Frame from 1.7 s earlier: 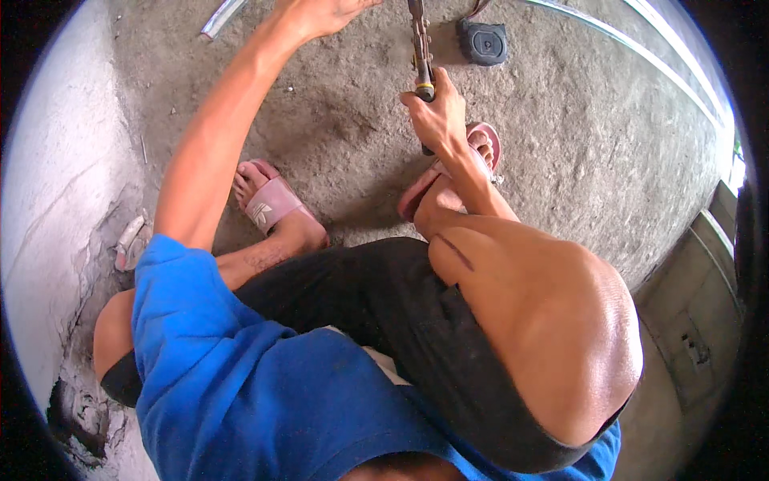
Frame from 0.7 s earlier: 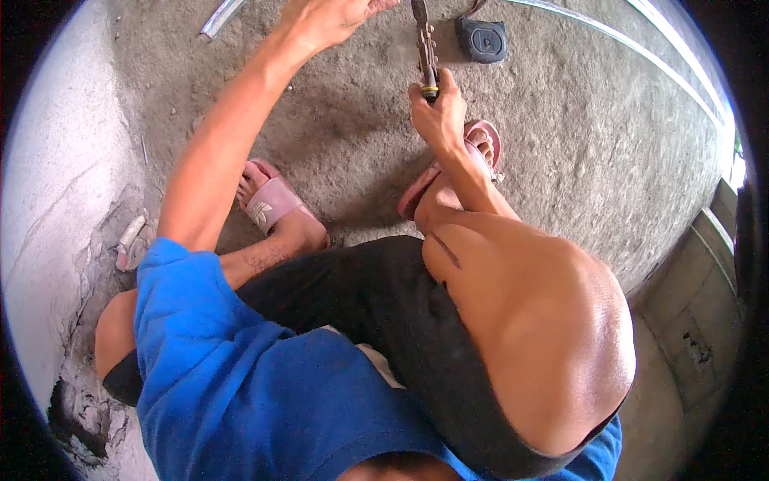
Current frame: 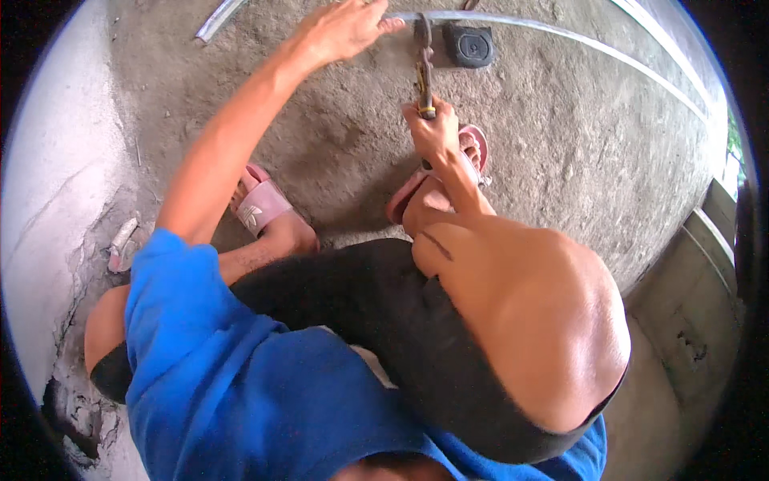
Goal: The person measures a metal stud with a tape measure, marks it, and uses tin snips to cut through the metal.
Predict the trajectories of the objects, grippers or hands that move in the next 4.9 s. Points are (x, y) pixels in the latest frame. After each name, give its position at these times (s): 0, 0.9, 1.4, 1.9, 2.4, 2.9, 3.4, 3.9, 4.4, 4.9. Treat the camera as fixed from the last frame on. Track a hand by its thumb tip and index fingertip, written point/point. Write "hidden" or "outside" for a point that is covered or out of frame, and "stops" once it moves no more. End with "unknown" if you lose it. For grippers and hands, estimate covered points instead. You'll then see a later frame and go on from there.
yellow-handled tin snips: (425, 79) (519, 138) (519, 138) (519, 138) (519, 138) (519, 138) (519, 138) (519, 138) (509, 136) (494, 42)
long metal stud: (547, 29) (555, 24) (546, 22) (596, 32) (573, 8) (583, 51) outside (566, 21) (550, 16) (565, 20)
left hand: (395, 21)/(370, 17) (387, 9)/(343, 24) (376, 9)/(338, 9) (397, 20)/(380, 36) (426, 10)/(415, 17) (432, 20)/(417, 4) outside outside outside outside
right hand: (410, 110)/(419, 116) (446, 6)/outside (411, 4)/(420, 1) outside outside (478, 34)/(471, 11) outside (440, 10)/outside (504, 181)/(542, 151) (454, 103)/(459, 66)

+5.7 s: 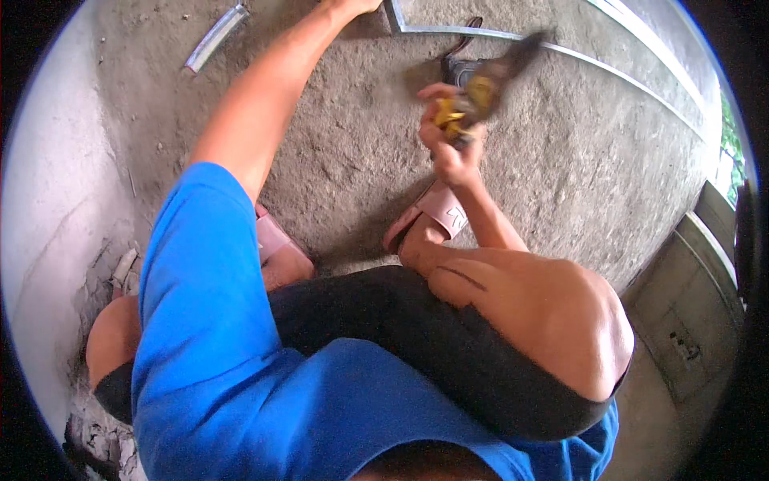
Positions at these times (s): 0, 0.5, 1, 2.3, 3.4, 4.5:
yellow-handled tin snips: (478, 94) (410, 78) (447, 89) (527, 199) (532, 209) (532, 209)
black tape measure: (459, 71) (459, 71) (459, 71) (459, 71) (459, 71) (394, 156)
long metal stud: (571, 53) (572, 56) (551, 48) (599, 66) (524, 25) (537, 45)
left hand: outside outside outside (449, 36)/(446, 19) outside (332, 48)/outside
right hand: (421, 126)/(419, 109) (390, 123)/(399, 129) (413, 131)/(414, 138) (516, 221)/(539, 216) (446, 84)/(456, 66) (399, 168)/(398, 114)

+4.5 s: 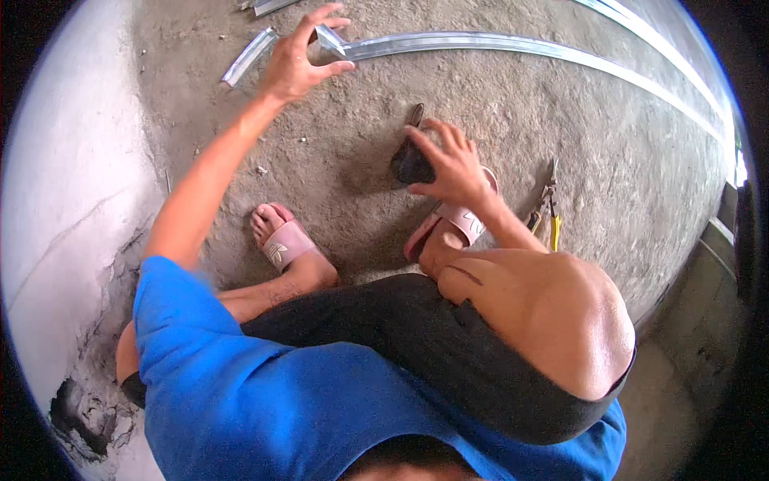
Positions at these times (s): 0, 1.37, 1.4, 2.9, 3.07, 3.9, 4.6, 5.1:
yellow-handled tin snips: (548, 202) (548, 202) (548, 202) (548, 202) (548, 202) (548, 202) (521, 160) (502, 135)
black tape measure: (412, 162) (427, 152) (429, 149) (438, 148) stops
long metal stud: (529, 46) (520, 45) (519, 45) (571, 81) (554, 73) (554, 46) (503, 39) (503, 39)
left hand: (352, 64)/(343, 11) outside/(343, 31) outside/(341, 33) (349, 38)/(356, 58) (337, 61)/(338, 83) (354, 31)/(360, 26) (172, 179)/(164, 177) (193, 156)/(190, 152)
right hand: (420, 178)/(415, 125) (422, 158)/(433, 133) (424, 153)/(436, 129) (454, 88)/(443, 53) (455, 84)/(433, 68) (458, 62)/(458, 11) (541, 205)/(558, 186) (500, 150)/(509, 115)

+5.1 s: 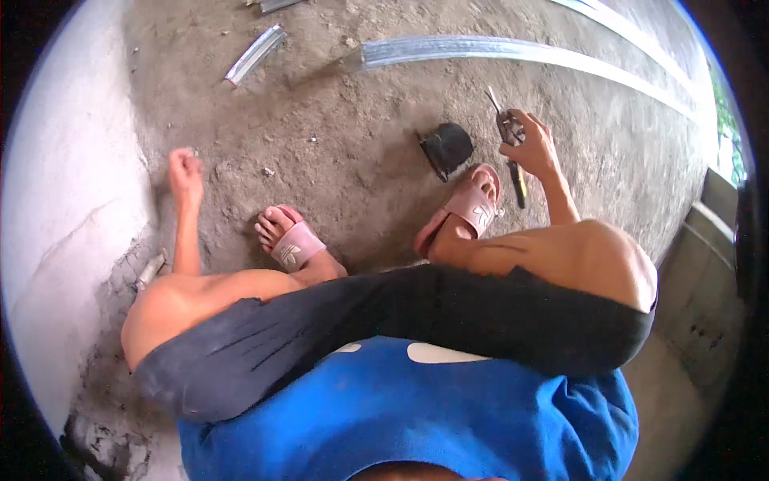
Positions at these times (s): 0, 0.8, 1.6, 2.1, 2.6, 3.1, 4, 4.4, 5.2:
yellow-handled tin snips: (509, 135) (359, 170) (355, 172) (355, 172) (355, 172) (359, 172) (390, 65) (421, 49) (411, 49)
black tape measure: (446, 148) (448, 146) (470, 72) (571, 62) (568, 60) (562, 53) stops
left hand: (193, 155)/(189, 152) (337, 137)/(341, 129) (361, 68)/(352, 70) (376, 55)/(351, 67) (353, 131)/(327, 134) (364, 174)/(342, 168) (383, 61)/(359, 48) (427, 29)/(403, 24) (405, 24)/(395, 21)
right hand: (506, 149)/(513, 116) (443, 166)/(460, 125) (473, 90)/(430, 76) (585, 73)/(551, 59) (581, 68)/(549, 55) (576, 65)/(545, 50) (562, 69)/(546, 63) (560, 67)/(543, 57) (558, 65)/(549, 60)

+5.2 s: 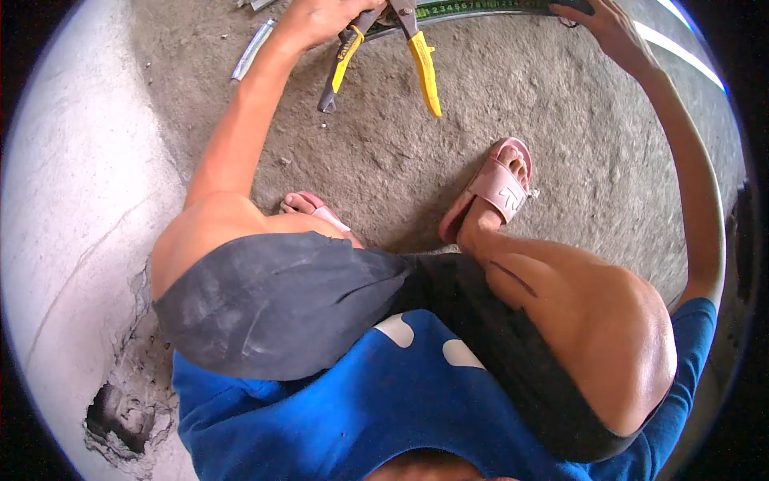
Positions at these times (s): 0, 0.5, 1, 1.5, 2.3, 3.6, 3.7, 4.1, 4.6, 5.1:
yellow-handled tin snips: (384, 22) (383, 13) (385, 16) (389, 13) (404, 41) stops
black tape measure: (574, 7) (575, 7) (583, 10) (603, 24) (640, 47) hidden hidden hidden hidden hidden
left hand: outside (385, 3)/outside (383, 45)/(354, 11) (384, 41)/(369, 12) outside unknown
right hand: (572, 18)/(561, 12) (581, 20)/outside (587, 21)/outside (617, 34)/(602, 4) (644, 44)/(628, 24) unknown

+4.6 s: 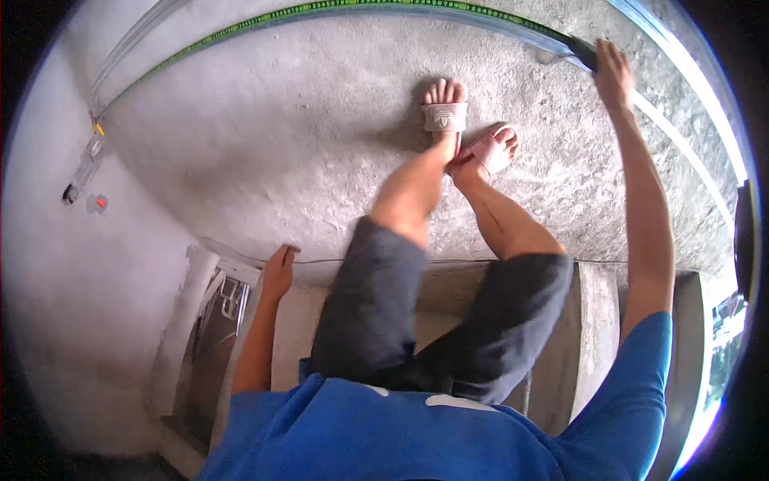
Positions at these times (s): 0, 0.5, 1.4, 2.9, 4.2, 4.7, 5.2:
black tape measure: (585, 53) (662, 101) (701, 161) hidden (681, 136) (681, 135) hidden
left hand: (291, 250)/(294, 250) (345, 79)/(337, 80) (695, 153)/(702, 137) (707, 181)/(710, 174) stops
right hand: (600, 59)/(595, 35) (670, 107)/(673, 86) (704, 171)/(711, 162) (701, 204)/(702, 200) (692, 160)/(693, 165) (693, 158)/(694, 166) (686, 165)/(687, 169)

